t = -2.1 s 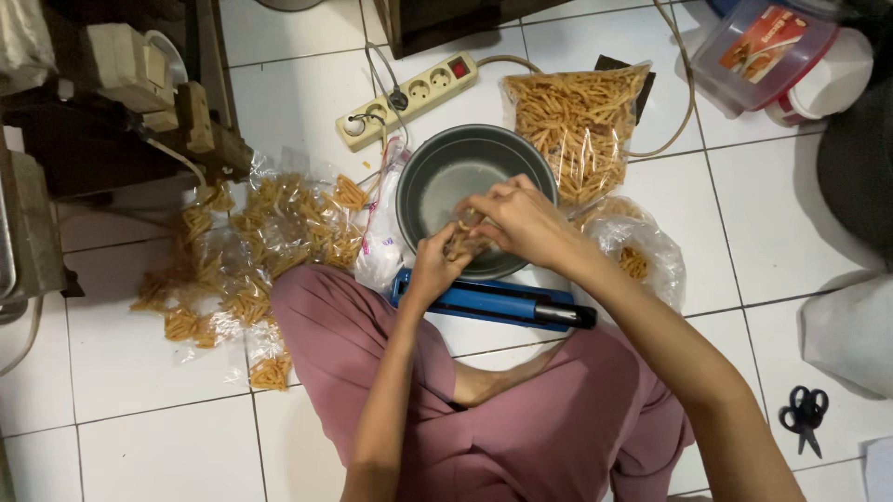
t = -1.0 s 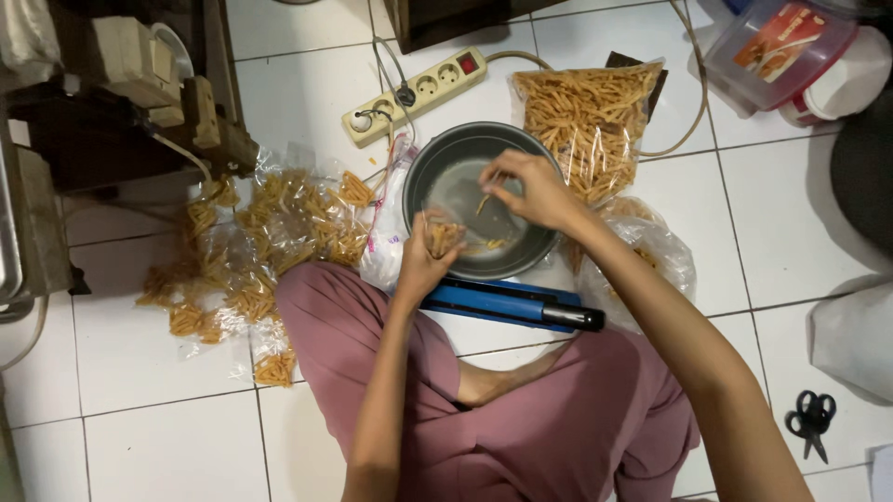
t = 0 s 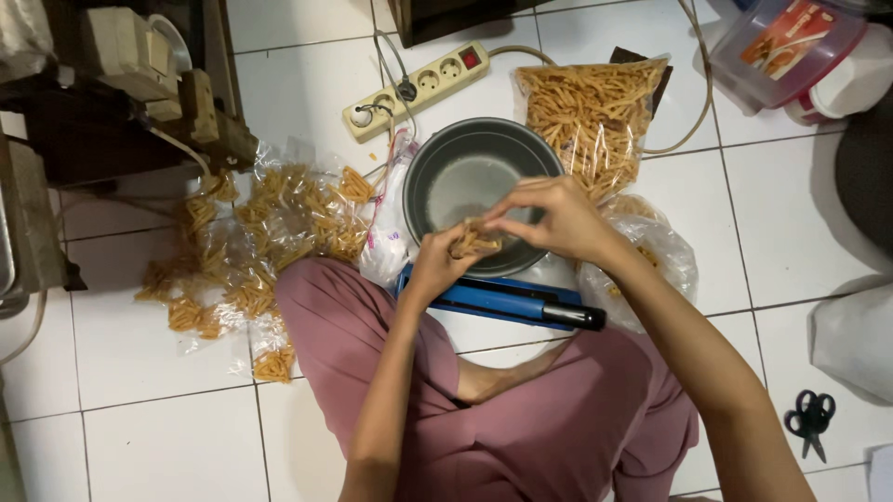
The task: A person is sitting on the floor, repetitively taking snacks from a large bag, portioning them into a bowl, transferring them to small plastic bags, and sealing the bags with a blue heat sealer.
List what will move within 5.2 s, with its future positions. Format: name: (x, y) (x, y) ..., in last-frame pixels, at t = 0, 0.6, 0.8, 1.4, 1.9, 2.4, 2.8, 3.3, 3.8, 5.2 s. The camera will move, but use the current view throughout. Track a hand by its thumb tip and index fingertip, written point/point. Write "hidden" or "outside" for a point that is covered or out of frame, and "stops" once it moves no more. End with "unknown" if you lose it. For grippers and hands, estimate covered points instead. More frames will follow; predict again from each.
small clear plastic bag of snack sticks: (472, 243) (473, 250) (458, 236) (446, 236) (467, 244) (473, 247) (438, 224) (442, 225) (473, 242) (420, 224)
left hand: (495, 255)/(483, 241) (482, 265)/(483, 246) (468, 253)/(465, 231) (460, 248)/(462, 230) (471, 255)/(461, 251) (479, 255)/(477, 237) (455, 230)/(449, 206) (459, 233)/(449, 206) (484, 255)/(484, 232) (424, 219)/(416, 198)
right hand: (491, 228)/(489, 226) (479, 251)/(484, 244) (491, 191)/(490, 185) (503, 246)/(503, 239) (504, 226)/(504, 209) (493, 240)/(503, 243) (480, 232)/(472, 219) (487, 248)/(490, 238) (497, 231)/(496, 220) (462, 224)/(454, 209)

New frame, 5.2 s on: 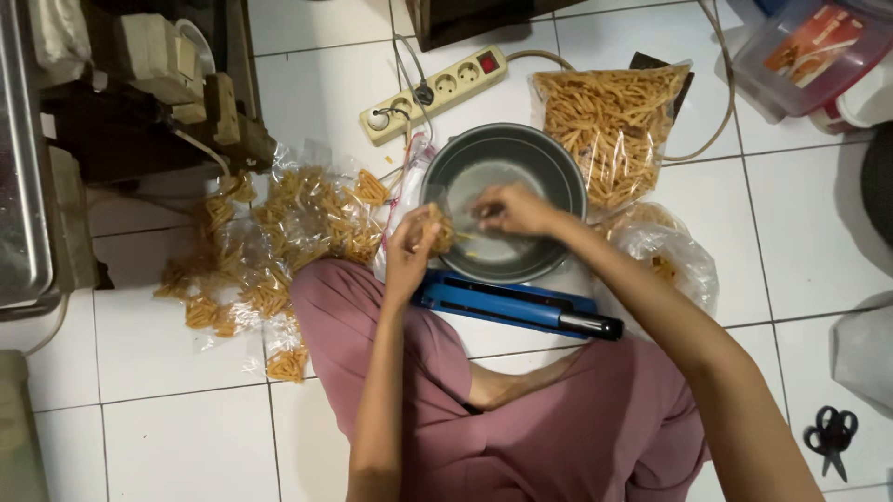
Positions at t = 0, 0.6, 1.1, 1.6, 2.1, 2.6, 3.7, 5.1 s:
small clear plastic bag of snack sticks: (437, 230) (443, 232) (461, 240) (490, 262) (487, 260) (455, 237) (470, 248) (532, 328)
left hand: (440, 226)/(433, 204) (461, 242)/(449, 218) (481, 253)/(473, 229) (514, 275)/(508, 255) (515, 275)/(507, 255) (482, 246)/(470, 237) (489, 258)/(485, 239) (552, 331)/(554, 306)
right hand: (478, 230)/(471, 215) (474, 253)/(478, 255) (524, 214)/(516, 197) (524, 251)/(521, 253) (507, 249)/(493, 235) (500, 193)/(499, 180) (491, 256)/(496, 247) (558, 353)/(554, 329)

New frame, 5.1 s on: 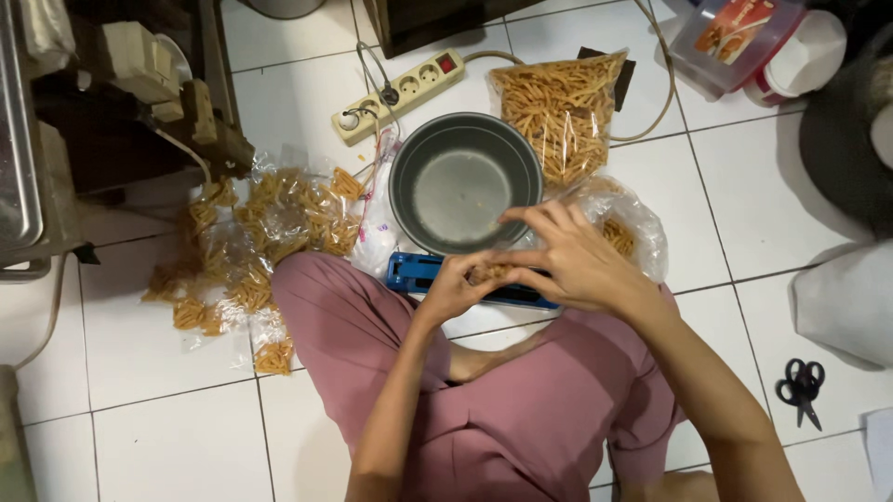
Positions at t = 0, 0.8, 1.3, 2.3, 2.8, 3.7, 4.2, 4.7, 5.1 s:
small clear plastic bag of snack sticks: (487, 273) (485, 259) (483, 261) (486, 292) (496, 288) (491, 285) (494, 290) stops
left hand: (510, 282)/(510, 258) (491, 256)/(487, 254) (475, 240)/(483, 243) (482, 275)/(483, 268) (494, 266)/(502, 259) (505, 310)/(492, 295) (502, 308)/(496, 288) (499, 299)/(499, 275) (501, 295)/(502, 268)
right hand: (501, 278)/(502, 265) (508, 248)/(518, 251) (492, 260)/(503, 209) (497, 278)/(495, 270) (496, 270)/(497, 261) (500, 273)/(498, 269) (496, 281)/(491, 266) (500, 286)/(503, 276) (507, 281)/(510, 276)

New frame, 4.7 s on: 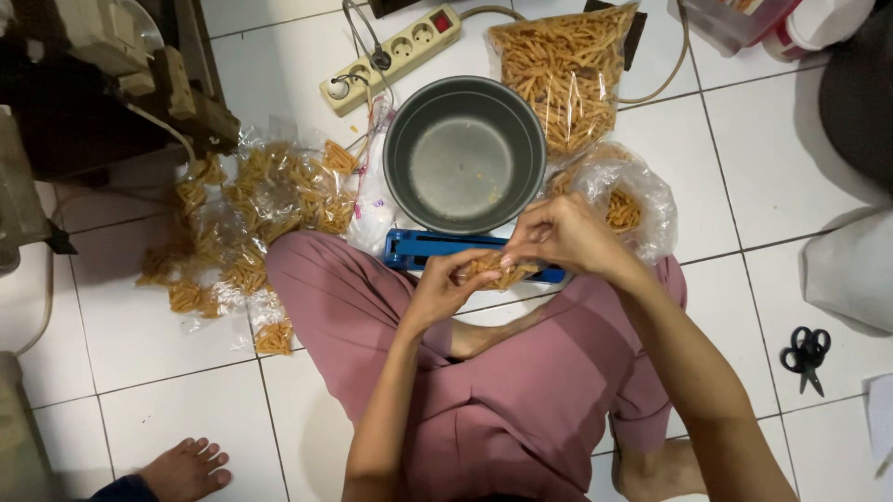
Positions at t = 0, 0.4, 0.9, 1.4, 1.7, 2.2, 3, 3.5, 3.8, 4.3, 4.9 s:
small clear plastic bag of snack sticks: (497, 271) (495, 273) (488, 266) (491, 272) (483, 266) (490, 299) (485, 337) (478, 325) (484, 319) stops
left hand: (501, 278)/(501, 252) (503, 273)/(504, 246) (489, 253)/(489, 248) (506, 276)/(502, 256) (489, 258)/(484, 250) (490, 282)/(489, 279) (486, 317)/(482, 308) (485, 317)/(484, 304) (492, 307)/(493, 302) (501, 310)/(491, 298) (495, 312)/(495, 306)
right hand: (502, 265)/(505, 255) (509, 259)/(512, 253) (494, 261)/(499, 254) (494, 263)/(493, 258) (497, 257)/(504, 204) (498, 292)/(497, 281) (483, 327)/(484, 320) (479, 313)/(477, 304) (482, 300)/(483, 293) (477, 299)/(479, 293) (475, 306)/(477, 295)

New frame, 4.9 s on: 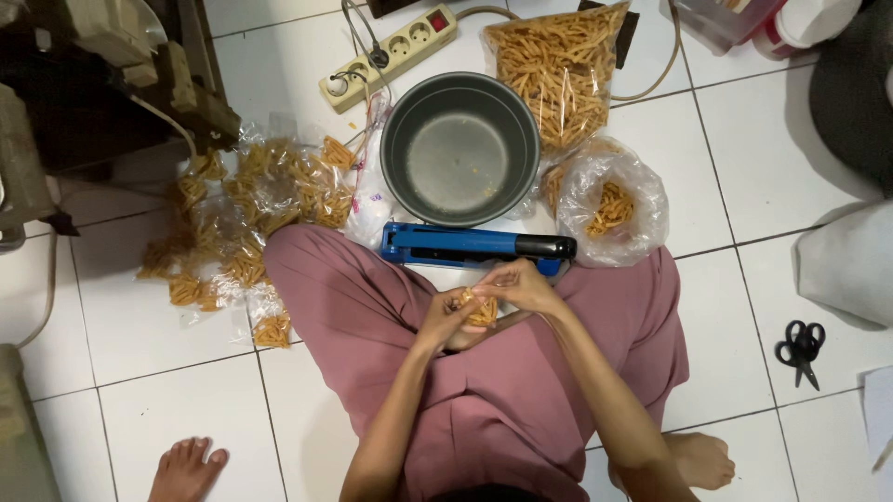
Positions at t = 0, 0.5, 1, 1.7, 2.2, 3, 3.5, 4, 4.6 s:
small clear plastic bag of snack sticks: (479, 308) (482, 303) (483, 299) (498, 281) (496, 279) stops
left hand: (492, 302)/(491, 297) (496, 299)/(493, 292) (504, 297)/(496, 293) (513, 275)/(506, 274) (510, 270)/(504, 270) (512, 270)/(505, 269) (502, 282)/(492, 276) (506, 287)/(489, 274) (491, 291)/(478, 282)
right hand: (472, 296)/(473, 286) (473, 286)/(474, 279) (476, 277)/(476, 269) (544, 226)/(532, 199) (546, 239)/(521, 212) (541, 239)/(515, 215) (533, 235)/(513, 219) stops

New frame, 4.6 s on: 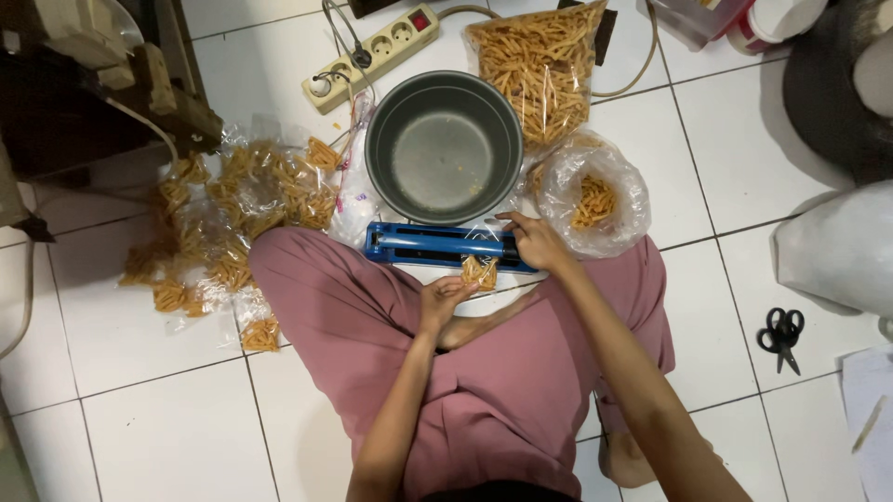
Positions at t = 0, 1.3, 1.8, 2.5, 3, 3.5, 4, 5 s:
left hand: (478, 286)/(465, 277) (483, 264)/(473, 264) (486, 264)/(476, 262) (485, 266)/(476, 264) (483, 268)/(475, 262) (489, 283)/(473, 273) (486, 278)/(475, 272) (468, 262)/(461, 261)

